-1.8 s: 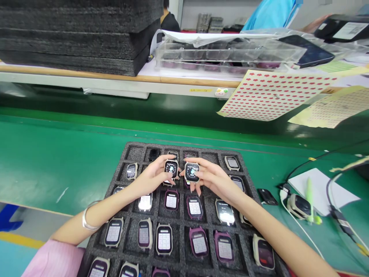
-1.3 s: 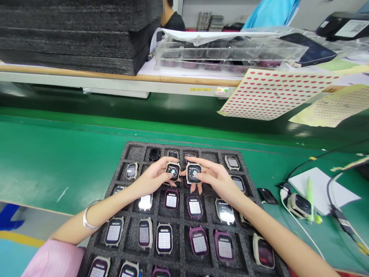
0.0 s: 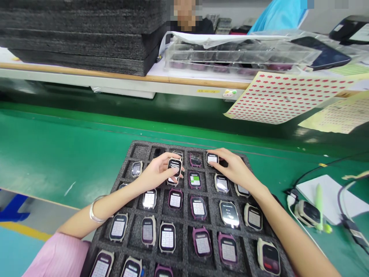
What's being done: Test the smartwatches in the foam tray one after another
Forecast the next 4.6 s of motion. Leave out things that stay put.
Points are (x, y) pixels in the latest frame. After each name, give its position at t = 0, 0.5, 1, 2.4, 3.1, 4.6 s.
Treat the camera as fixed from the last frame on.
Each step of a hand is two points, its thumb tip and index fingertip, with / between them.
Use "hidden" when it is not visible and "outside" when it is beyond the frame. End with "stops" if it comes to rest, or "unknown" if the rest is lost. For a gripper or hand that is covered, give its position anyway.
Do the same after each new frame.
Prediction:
beige smartwatch: (174, 168) (172, 165) (168, 162) (168, 169) (166, 170) (174, 169)
purple smartwatch: (195, 159) (195, 161) (200, 162) (194, 174) (193, 174) (197, 170)
left hand: (181, 169)/(180, 159) (180, 167)/(178, 156) (177, 168)/(177, 153) (173, 176)/(179, 164) (173, 175)/(179, 163) (175, 171)/(180, 158)
right hand: (210, 161)/(206, 152) (197, 161)/(192, 155) (195, 159)/(192, 151) (197, 173)/(186, 161) (196, 172)/(185, 160) (197, 171)/(189, 153)

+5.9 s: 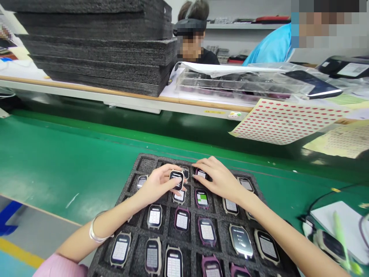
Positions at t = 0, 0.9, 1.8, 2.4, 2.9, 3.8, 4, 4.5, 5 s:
beige smartwatch: (176, 180) (164, 167) (169, 179) (168, 182) (168, 181) (166, 180) (169, 177) (172, 179) (173, 179)
beige smartwatch: (184, 172) (191, 174) (192, 186) (191, 186) (190, 187) (191, 188) (189, 185) (192, 183) (193, 184)
left hand: (184, 177)/(182, 171) (173, 170)/(170, 157) (179, 186)/(179, 172) (173, 190)/(179, 178) (174, 187)/(179, 174) (172, 186)/(176, 174) (176, 185)/(177, 167) (172, 180)/(180, 167) (172, 182)/(179, 168)
right hand: (195, 175)/(190, 167) (187, 170)/(184, 165) (198, 186)/(185, 172) (194, 188)/(183, 172) (193, 188)/(182, 173) (192, 189)/(181, 173) (193, 184)/(181, 170) (194, 185)/(186, 166) (191, 184)/(186, 167)

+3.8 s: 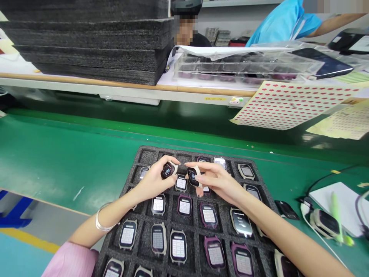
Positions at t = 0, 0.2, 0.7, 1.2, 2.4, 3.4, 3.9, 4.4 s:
beige smartwatch: (168, 170) (172, 167) (175, 168) (175, 169) (168, 164) (186, 164) (195, 165) (183, 161)
beige smartwatch: (194, 176) (192, 173) (195, 171) (196, 173) hidden (192, 160) stops
black smartwatch: hidden hidden hidden hidden hidden (214, 176) (234, 172) (225, 173)
left hand: (175, 175)/(178, 163) (179, 174)/(179, 157) (174, 170)/(182, 157) (175, 172)/(181, 158) (174, 162)/(174, 152) unknown
right hand: (194, 177)/(184, 162) (196, 172)/(183, 160) (196, 173)/(188, 156) (193, 172)/(188, 157) (169, 162)/(170, 166) (221, 183)/(203, 159) (244, 172)/(222, 154) (232, 174)/(212, 157)

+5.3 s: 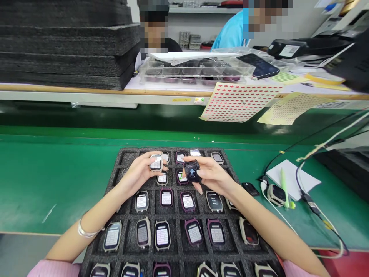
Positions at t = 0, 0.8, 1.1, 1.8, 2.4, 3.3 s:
beige smartwatch: (156, 162) (159, 166) (160, 168) (160, 164) (163, 159) (165, 157)
black smartwatch: (192, 171) (183, 169) (184, 170) (184, 166) (191, 163) (194, 168)
left hand: (158, 158)/(163, 152) (161, 168)/(166, 156) (162, 172)/(166, 159) (161, 170)/(165, 155) (166, 163)/(169, 149) (167, 161)/(171, 147)
right hand: (197, 171)/(182, 159) (187, 167)/(176, 155) (185, 172)/(177, 153) (184, 169)/(178, 150) (186, 164)/(182, 150) (192, 169)/(185, 151)

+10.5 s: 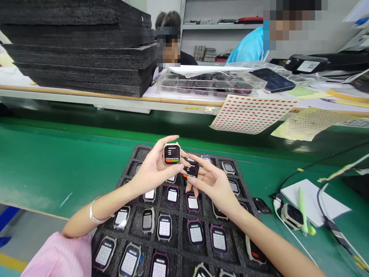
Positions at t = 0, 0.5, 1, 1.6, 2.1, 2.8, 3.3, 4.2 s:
beige smartwatch: (172, 154) (173, 157) (172, 155) (147, 162) (138, 150) (142, 154) stops
purple smartwatch: hidden hidden hidden hidden hidden (190, 161) (193, 160) (203, 162)
black smartwatch: (191, 168) (194, 172) (191, 171) (178, 163) (162, 153) hidden hidden hidden
left hand: (185, 165)/(181, 137) (184, 164)/(184, 145) (184, 163)/(182, 143) (163, 174)/(161, 146) (146, 155)/(145, 146) (167, 158)/(166, 156) (178, 163)/(177, 154) (176, 165)/(182, 148)
right hand: (189, 177)/(188, 153) (196, 167)/(189, 157) (191, 178)/(187, 154) (175, 170)/(173, 148) (161, 158)/(161, 146) (187, 166)/(188, 158) (194, 169)/(189, 151) (205, 157)/(200, 150)

